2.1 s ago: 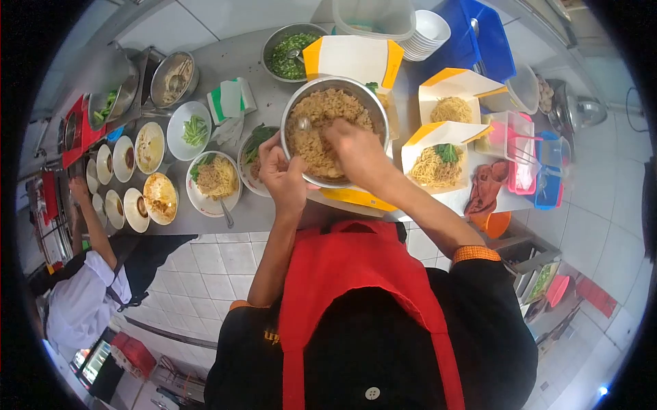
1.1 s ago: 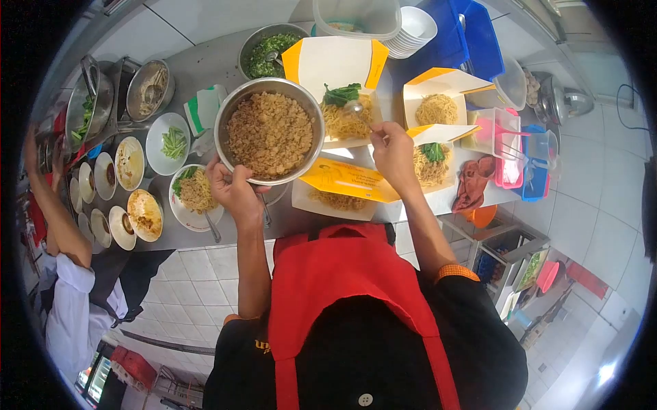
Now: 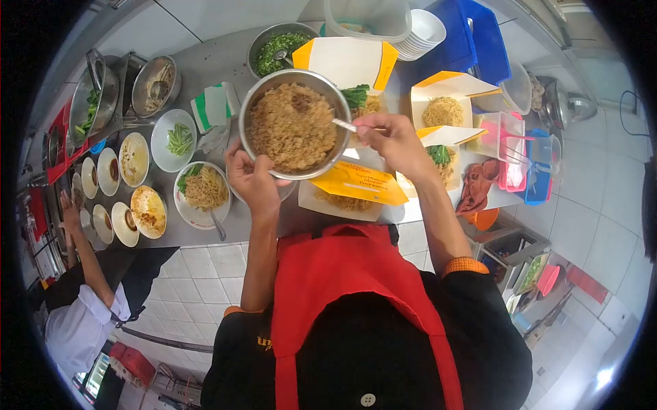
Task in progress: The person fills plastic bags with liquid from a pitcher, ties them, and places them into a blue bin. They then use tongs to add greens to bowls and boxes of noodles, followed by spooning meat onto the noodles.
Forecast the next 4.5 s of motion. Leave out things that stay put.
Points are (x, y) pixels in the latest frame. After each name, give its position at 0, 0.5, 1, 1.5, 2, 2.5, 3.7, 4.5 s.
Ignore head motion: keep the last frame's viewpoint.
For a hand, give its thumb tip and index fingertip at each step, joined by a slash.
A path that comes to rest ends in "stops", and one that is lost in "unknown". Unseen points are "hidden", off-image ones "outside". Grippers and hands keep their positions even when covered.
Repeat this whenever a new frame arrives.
steel bowl of minced meat: (295, 124) (255, 121) (205, 65) (212, 51) stops
metal meat spoon: (344, 125) (361, 90) (215, 60) (215, 60) hidden hidden hidden hidden
yellow and white noodle box: (345, 199) (345, 199) (345, 199) (345, 199) (345, 199) (345, 199) (345, 199) (355, 185)
left hand: (268, 156)/(262, 163) (230, 156)/(225, 168) (186, 101)/(183, 100) (199, 74)/(200, 75) (215, 87)/(218, 87) (253, 177)/(258, 171) (329, 233)/(321, 214) (331, 203)/(330, 199)
right hand: (359, 129)/(352, 124) (383, 121)/(380, 114) (324, 105)/(332, 52) (486, 215)/(479, 205) (380, 235)/(374, 238) (386, 229)/(387, 231) (416, 245)/(407, 236) (411, 219)/(404, 202)

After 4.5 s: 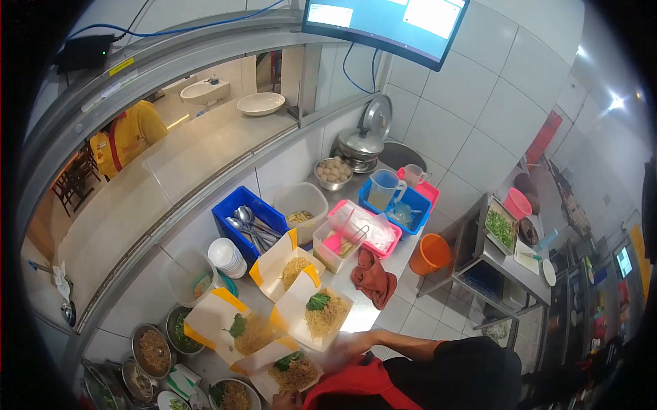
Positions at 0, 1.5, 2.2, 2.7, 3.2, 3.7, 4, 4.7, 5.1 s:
left hand: (293, 389)/(293, 387) (301, 389)/(296, 383) (303, 391)/(298, 385) (298, 388)/(295, 384) (289, 385)/(292, 381) (293, 389)/(290, 386) (254, 376)/(237, 369) (246, 376)/(231, 370) (167, 372)/(163, 368)
right hand: (343, 354)/(333, 348) (312, 362)/(311, 360) (312, 361)/(307, 358) (314, 362)/(306, 356) (316, 361)/(306, 355) (317, 354)/(307, 348) (306, 294)/(293, 279) (307, 278)/(304, 267) (219, 298)/(205, 277)

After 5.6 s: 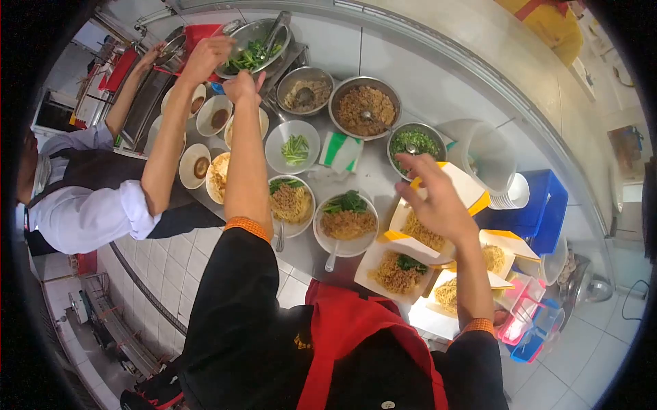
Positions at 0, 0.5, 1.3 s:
large steel bowl of leafy greens: (255, 48) (340, 99) (430, 169)
metal tongs: (275, 34) (364, 110) (440, 155)
left hand: (246, 62)/(244, 65) (311, 139)/(297, 137) (402, 219)/(386, 208)
right hand: (405, 185)/(403, 156) (391, 125)/(390, 99) (465, 203)/(473, 199)

